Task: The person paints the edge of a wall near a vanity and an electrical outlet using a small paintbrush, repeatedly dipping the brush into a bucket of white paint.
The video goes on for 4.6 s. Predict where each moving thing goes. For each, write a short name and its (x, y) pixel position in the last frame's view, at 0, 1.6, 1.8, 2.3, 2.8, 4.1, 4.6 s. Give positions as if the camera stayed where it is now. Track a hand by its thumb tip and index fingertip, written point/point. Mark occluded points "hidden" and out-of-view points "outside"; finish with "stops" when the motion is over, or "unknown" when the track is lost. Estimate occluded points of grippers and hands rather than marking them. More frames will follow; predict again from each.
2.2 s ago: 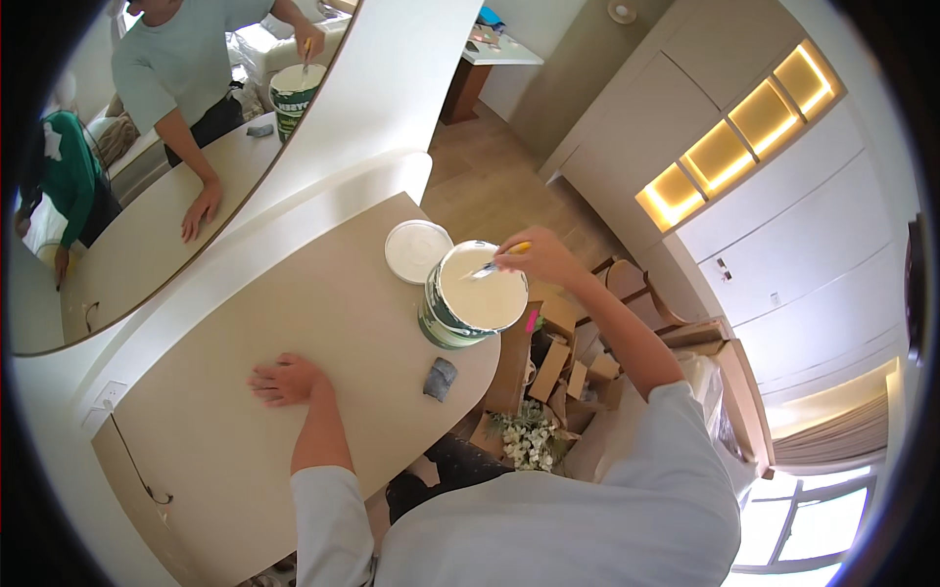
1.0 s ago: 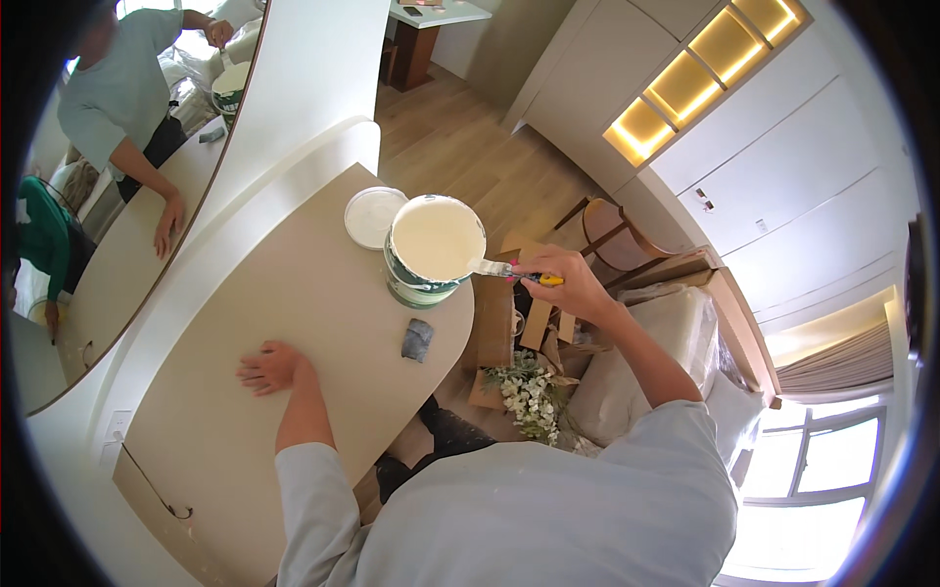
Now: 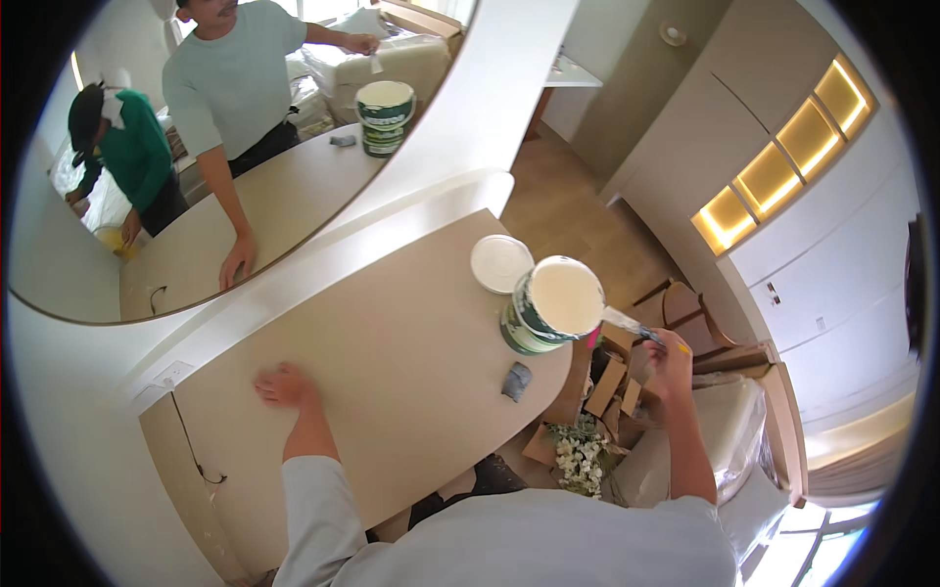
small paintbrush with yellow-tipped handle: (645, 333) (324, 271) (384, 234) (389, 233) (383, 231) (331, 259) (254, 309)
right hand: (660, 329)/(650, 330) (329, 270)/(329, 259) (375, 243)/(376, 236) (392, 233)/(392, 226) (379, 237)/(379, 231) (323, 269)/(325, 260) (252, 314)/(253, 303)

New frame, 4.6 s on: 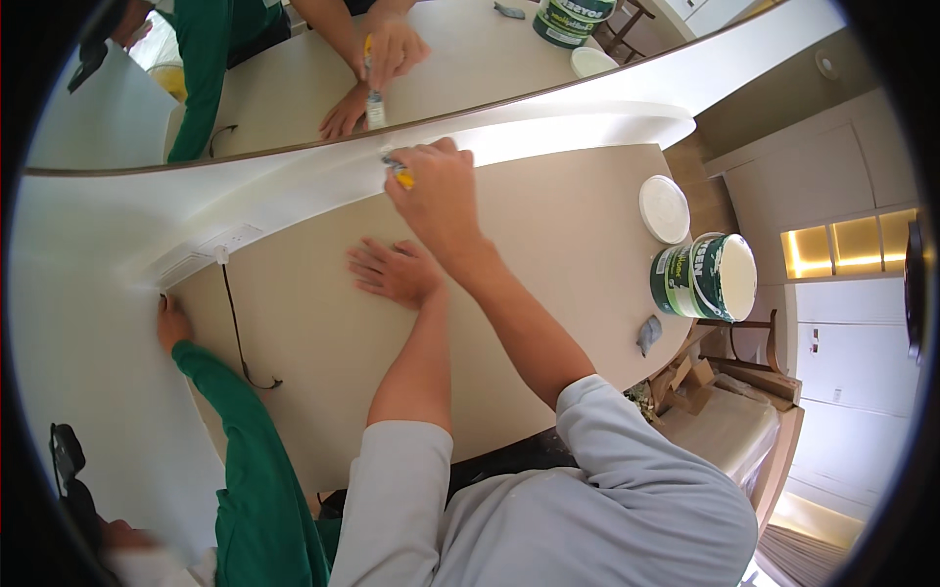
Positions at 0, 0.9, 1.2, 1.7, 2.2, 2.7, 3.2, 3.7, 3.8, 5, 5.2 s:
small paintbrush with yellow-tipped handle: (397, 169) (435, 152) (371, 177) (514, 138) (623, 126) (503, 160) (393, 155) (388, 161) (407, 157) (649, 132) (599, 141)
right hand: (393, 174)/(396, 159) (424, 163)/(427, 148) (372, 180)/(373, 163) (508, 141)/(510, 130) (621, 129)/(622, 125) (520, 152)/(502, 153) (401, 145)/(394, 149) (388, 151)/(379, 156) (410, 147)/(400, 152) (647, 135)/(651, 125) (591, 146)/(595, 130)

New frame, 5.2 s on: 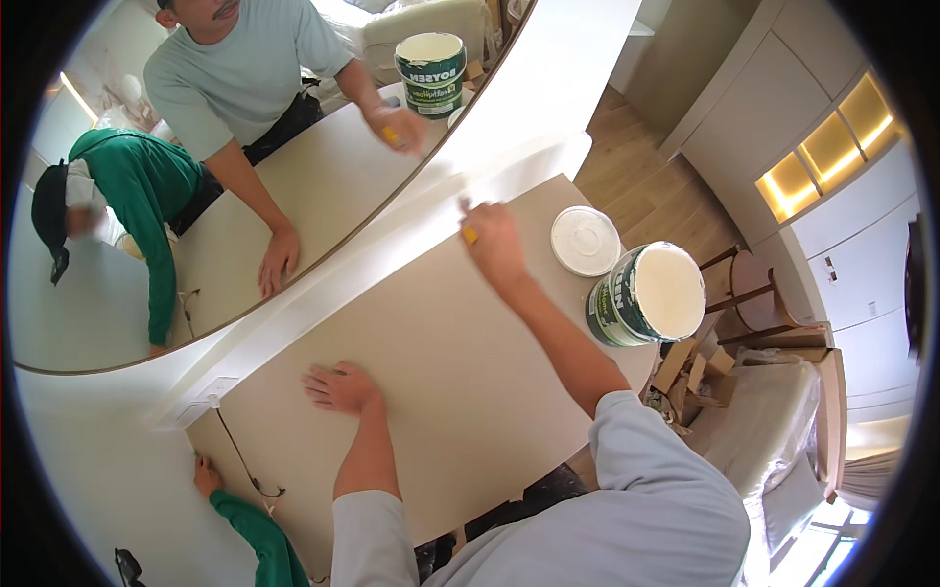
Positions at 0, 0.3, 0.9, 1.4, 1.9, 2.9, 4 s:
small paintbrush with yellow-tipped handle: (467, 219) (475, 213) (418, 264) (291, 318) (297, 308) (469, 201) (392, 258)
right hand: (460, 228)/(459, 210) (464, 235)/(464, 216) (420, 266)/(418, 256) (291, 312)/(290, 312) (290, 306)/(291, 306) (470, 196)/(467, 197) (397, 250)/(396, 251)

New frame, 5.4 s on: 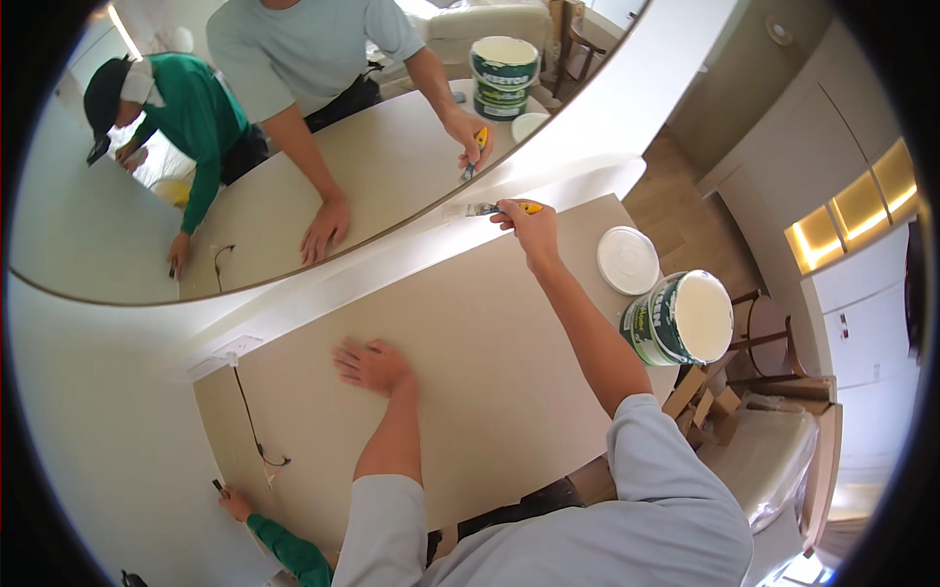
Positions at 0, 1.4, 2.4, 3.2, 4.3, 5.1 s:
small paintbrush with yellow-tipped handle: (499, 208) (648, 171) (666, 302) (744, 367) (759, 342) (487, 344)
left hand: (368, 346)/(343, 341) (373, 344)/(345, 341) (400, 428)/(383, 417) (394, 439)/(379, 430) (419, 439)/(401, 433) (331, 429)/(313, 424)
right hand: (503, 203)/(499, 206) (660, 168)/(654, 167) (665, 305)/(665, 303) (749, 378)/(746, 362) (779, 350)/(766, 341) (518, 330)/(493, 341)

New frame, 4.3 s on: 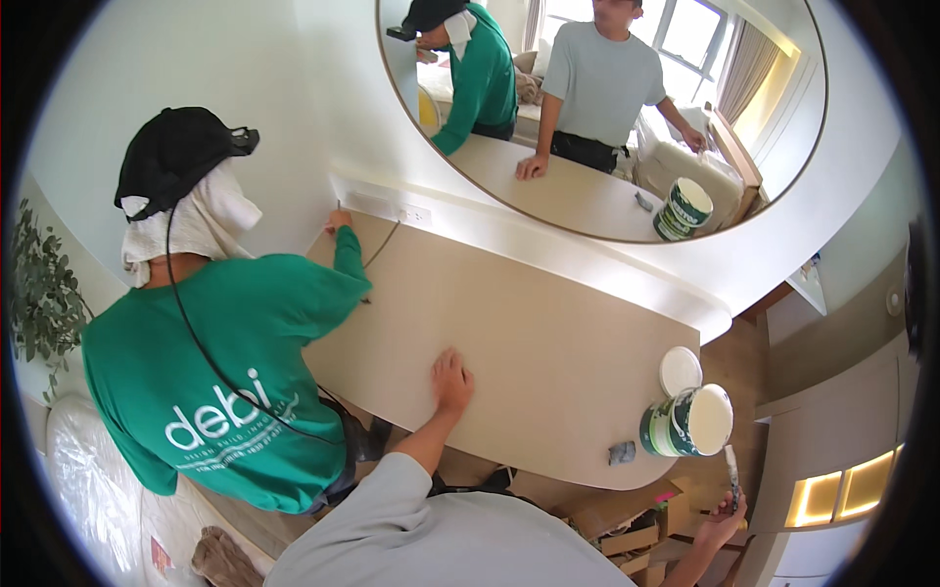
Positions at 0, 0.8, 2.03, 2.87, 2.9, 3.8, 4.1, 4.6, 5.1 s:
small paintbrush with yellow-tipped handle: (733, 481) (589, 313) (375, 172) (363, 168) (366, 167) (359, 168) (356, 166) stops
left hand: (465, 370)/(459, 355) (411, 316)/(404, 301) (419, 313)/(408, 299) stops
right hand: (744, 496)/(738, 486) (610, 318)/(595, 312) (373, 169)/(374, 170) (361, 165)/(362, 166) (362, 165)/(363, 166) (355, 169)/(356, 168) (352, 166)/(354, 165) stops

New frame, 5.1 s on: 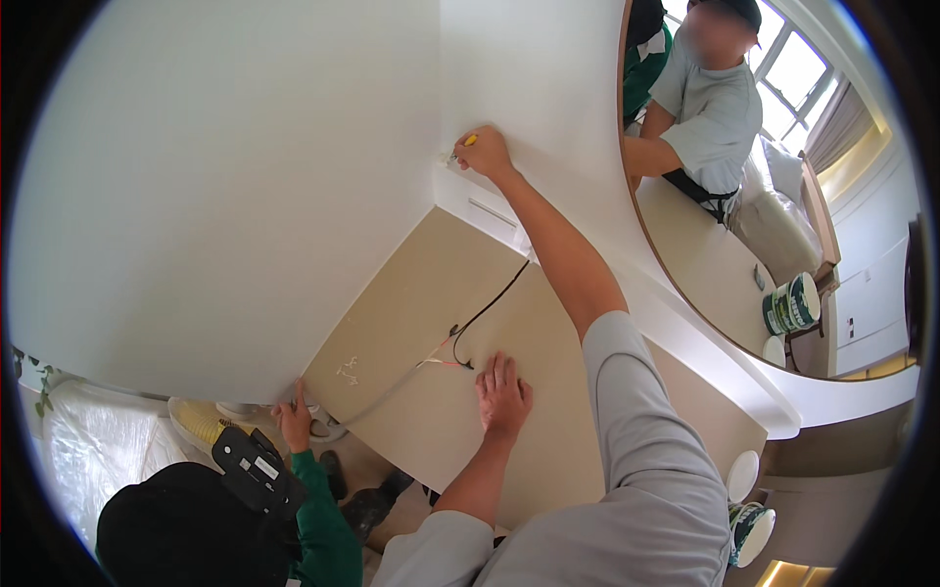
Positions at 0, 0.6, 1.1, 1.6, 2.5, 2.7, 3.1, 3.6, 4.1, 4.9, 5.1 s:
small paintbrush with yellow-tipped handle: (461, 148) (459, 156) (458, 149) (466, 155) (524, 186) (481, 180) (462, 167) (460, 155) (457, 145) (461, 154) (471, 163)
right hand: (455, 149)/(456, 154) (455, 155)/(456, 154) (454, 149)/(454, 154) (461, 156)/(462, 159) (522, 190)/(518, 184) (479, 182)/(477, 173) (459, 167)/(460, 163) (455, 153)/(459, 158) (452, 147)/(462, 154) (458, 152)/(461, 159) (466, 161)/(464, 161)

